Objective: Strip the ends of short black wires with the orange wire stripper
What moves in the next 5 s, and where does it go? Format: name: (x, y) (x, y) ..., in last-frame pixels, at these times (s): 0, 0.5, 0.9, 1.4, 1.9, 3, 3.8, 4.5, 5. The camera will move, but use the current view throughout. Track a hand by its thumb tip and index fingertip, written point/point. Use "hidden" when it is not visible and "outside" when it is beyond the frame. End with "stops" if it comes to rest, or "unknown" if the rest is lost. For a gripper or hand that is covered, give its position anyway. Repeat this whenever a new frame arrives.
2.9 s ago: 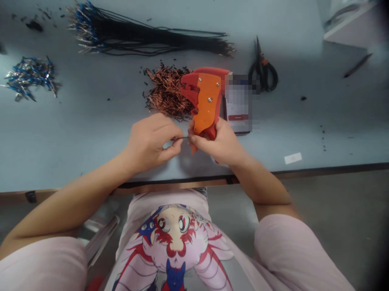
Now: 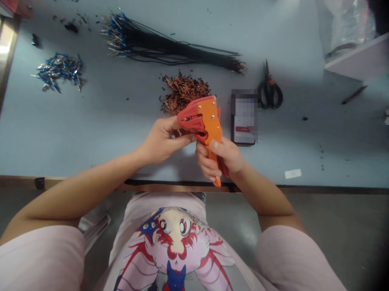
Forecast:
orange wire stripper: (210, 129) (220, 114) (226, 111) (224, 113) (221, 116) (214, 124) (203, 126) (202, 128) (199, 128)
short black wire stub with blue terminal: (192, 134) (175, 114) (179, 116) (185, 119) hidden hidden hidden hidden hidden
left hand: (199, 138)/(201, 132) (172, 116)/(172, 118) (193, 148)/(188, 146) (188, 124)/(183, 120) (119, 82)/(115, 80) (69, 75)/(69, 67) (71, 62)/(76, 69) (84, 73)/(65, 46) (82, 69)/(84, 68)
right hand: (209, 140)/(206, 154) (222, 113)/(208, 124) (223, 111)/(212, 121) (215, 126)/(207, 123) (212, 131)/(205, 125) (200, 144)/(199, 136) (190, 144)/(189, 136) stops

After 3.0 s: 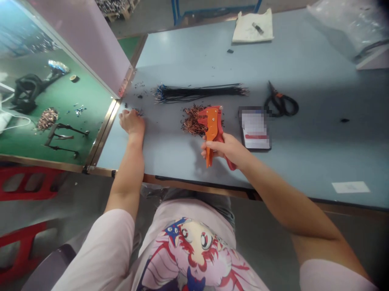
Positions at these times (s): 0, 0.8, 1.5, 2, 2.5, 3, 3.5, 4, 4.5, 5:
orange wire stripper: (213, 129) (209, 133) (209, 136) (207, 135) stops
long black wire with blue terminal: hidden hidden hidden hidden hidden hidden (206, 79) (212, 58) (198, 82) (158, 129)
left hand: (137, 116)/(138, 113) (139, 111)/(141, 113) (143, 114)/(138, 105) (143, 113)/(144, 112) (157, 116)/(155, 123) (187, 91)/(186, 91) (188, 83)/(188, 85) (189, 79)/(190, 83) (182, 83)/(182, 85) (143, 131)/(143, 131)

